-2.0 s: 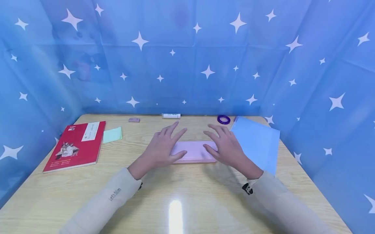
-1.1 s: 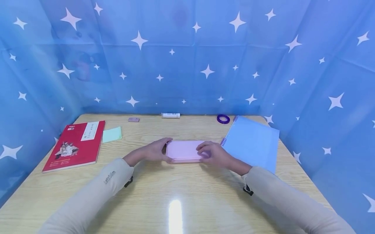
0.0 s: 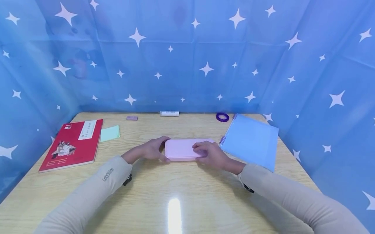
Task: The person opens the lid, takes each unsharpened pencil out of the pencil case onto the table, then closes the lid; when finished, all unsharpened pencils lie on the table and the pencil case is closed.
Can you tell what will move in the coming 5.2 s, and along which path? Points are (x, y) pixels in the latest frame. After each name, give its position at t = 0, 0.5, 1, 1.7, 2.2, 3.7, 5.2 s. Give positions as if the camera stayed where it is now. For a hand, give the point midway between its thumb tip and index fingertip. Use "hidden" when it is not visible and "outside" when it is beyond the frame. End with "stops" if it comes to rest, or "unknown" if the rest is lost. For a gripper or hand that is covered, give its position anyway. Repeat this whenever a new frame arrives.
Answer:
right hand: (199, 155) (199, 155) (199, 156) (199, 155) (200, 155) (200, 154) (207, 129)

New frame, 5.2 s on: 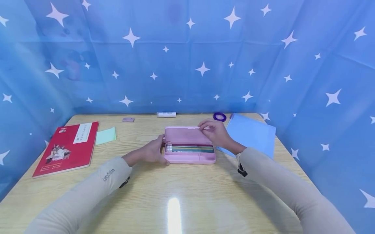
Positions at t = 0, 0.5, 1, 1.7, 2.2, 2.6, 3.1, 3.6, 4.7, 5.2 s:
yellow pencil: (190, 148) (190, 148) (190, 148) (190, 148) (191, 151) (192, 151) (191, 152) (191, 148) (201, 169) (196, 171)
right hand: (204, 130) (208, 125) (210, 129) (206, 149) (207, 152) (207, 152) (207, 153) (206, 146) (220, 167) (223, 170)

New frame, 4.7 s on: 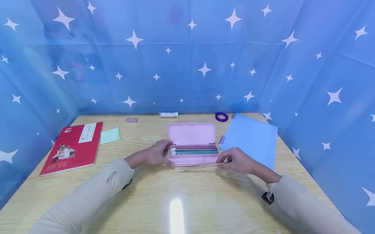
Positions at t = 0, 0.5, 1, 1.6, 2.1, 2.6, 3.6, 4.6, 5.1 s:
green pencil: hidden hidden hidden hidden hidden (193, 151) (195, 148) (200, 168) (198, 169)
right hand: (222, 166) (224, 168) (225, 168) (225, 168) (218, 154) (213, 151) (218, 150) (228, 168) (226, 169)

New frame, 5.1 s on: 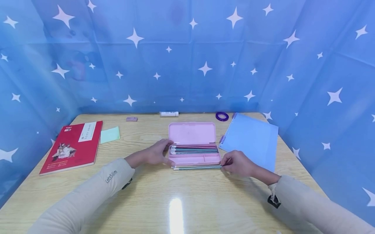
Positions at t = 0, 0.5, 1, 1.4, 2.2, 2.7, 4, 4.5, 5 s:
red pencil: (193, 147) (193, 147) (193, 147) (193, 147) (193, 147) (194, 148) (199, 170) stops
right hand: (226, 169) (225, 169) (226, 168) (227, 160) (214, 150) (213, 151) (222, 170) (224, 170) (226, 170)

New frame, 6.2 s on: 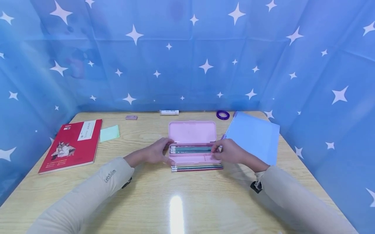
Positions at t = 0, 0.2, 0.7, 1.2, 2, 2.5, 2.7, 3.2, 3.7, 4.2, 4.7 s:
green pencil: hidden (194, 150) (194, 150) (195, 150) (199, 172) stops
right hand: (217, 156) (214, 151) (213, 148) (216, 151) (222, 171) (223, 171) (228, 171) (227, 172) (220, 159) (215, 153) (215, 153)

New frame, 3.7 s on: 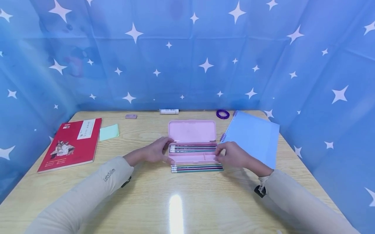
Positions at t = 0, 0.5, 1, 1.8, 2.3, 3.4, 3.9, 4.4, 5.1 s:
teal pencil: (193, 150) (194, 150) (194, 150) (197, 152) (199, 166) (198, 173) stops
right hand: (220, 158) (215, 153) (215, 152) (221, 154) (223, 166) (227, 173) (227, 173) (227, 172) (227, 168)

